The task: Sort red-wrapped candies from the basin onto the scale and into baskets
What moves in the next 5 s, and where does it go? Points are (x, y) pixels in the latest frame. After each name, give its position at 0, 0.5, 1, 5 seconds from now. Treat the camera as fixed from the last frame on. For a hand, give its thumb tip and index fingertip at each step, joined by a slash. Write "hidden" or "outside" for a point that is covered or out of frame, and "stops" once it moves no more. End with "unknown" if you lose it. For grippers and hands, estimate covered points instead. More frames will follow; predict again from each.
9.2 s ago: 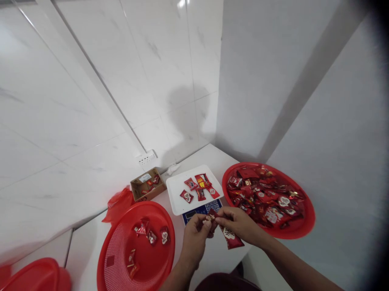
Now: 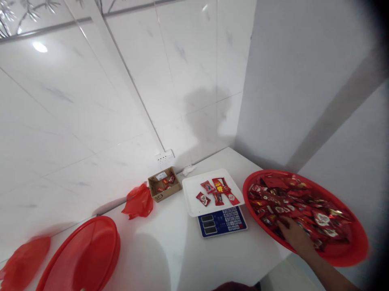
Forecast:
red plastic basket: hidden hidden (164, 244) (156, 245)
small red candy: (208, 187) (208, 187) (208, 187) (207, 199)
right hand: (278, 219)/(277, 219) (277, 220)/(276, 219) (278, 220)/(276, 219) (209, 197)/(204, 190)

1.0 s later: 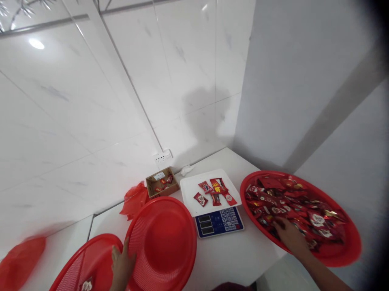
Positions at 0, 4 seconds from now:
red plastic basket: (161, 244) (152, 246)
small red candy: (205, 187) (205, 199)
left hand: (131, 247)/(128, 236) (186, 277)/(191, 249)
right hand: (274, 221)/(272, 219) (206, 197)/(201, 190)

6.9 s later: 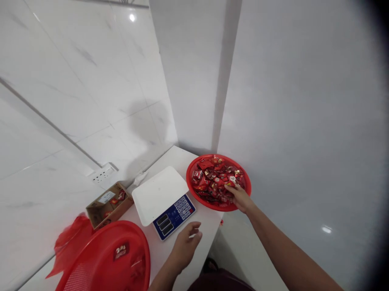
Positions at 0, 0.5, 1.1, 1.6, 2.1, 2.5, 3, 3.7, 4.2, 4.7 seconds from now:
small orange candy: hidden hidden (193, 206) (164, 214) (158, 207) stops
red candy with white circle: hidden hidden hidden hidden (179, 223) (180, 219) (163, 190) stops
red candy with white logo: hidden hidden hidden hidden hidden hidden (177, 239) (175, 215) (170, 188) (170, 188)
left hand: (201, 232)/(201, 225) (185, 211)/(187, 207) (158, 201)/(160, 201) (160, 207)/(162, 208) (182, 224)/(182, 217) (173, 225)/(175, 222) (173, 234)/(173, 237) (163, 237)/(165, 236) (168, 244)/(171, 247) (176, 244)/(180, 247)
right hand: (223, 185)/(226, 183) (189, 207)/(189, 209) (186, 207)/(187, 210) (178, 221)/(178, 218) (178, 215)/(178, 214) (181, 212)/(182, 217) (172, 222)/(171, 223) (174, 210)/(174, 214) (202, 205)/(200, 201) (221, 201)/(223, 184)

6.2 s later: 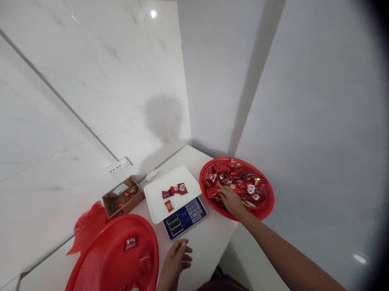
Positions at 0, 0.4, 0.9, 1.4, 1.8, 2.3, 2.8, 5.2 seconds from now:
red and yellow candy packet: hidden (194, 221) (198, 220) (196, 227) (193, 239) (179, 199) stops
red and white candy packet: hidden hidden (200, 233) (203, 243) (199, 251) (177, 206) stops
left hand: (185, 240)/(189, 241) (193, 220)/(193, 215) (184, 219)/(193, 219) (191, 232)/(190, 227) (184, 242)/(180, 238) (179, 243)/(179, 239) (194, 260)/(192, 257) unknown
right hand: (221, 193)/(216, 193) (209, 226)/(204, 218) (201, 229)/(200, 229) (197, 229)/(195, 227) (194, 239)/(193, 239) (188, 206)/(190, 195) (226, 218)/(225, 207) (231, 217)/(226, 210)

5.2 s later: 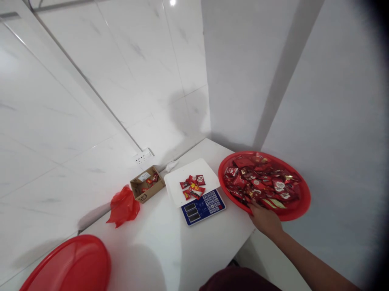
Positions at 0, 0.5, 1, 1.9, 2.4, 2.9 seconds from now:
red plastic basket: hidden hidden (136, 248) (134, 238) (134, 238) (140, 239)
small orange candy: (187, 194) (187, 194) (187, 194) (181, 194) (145, 226) (145, 226)
right hand: (252, 212)/(247, 205) (253, 212)/(247, 204) (252, 211)/(247, 204) (253, 212)/(247, 207) (233, 208)/(232, 196) (202, 199)/(195, 195)

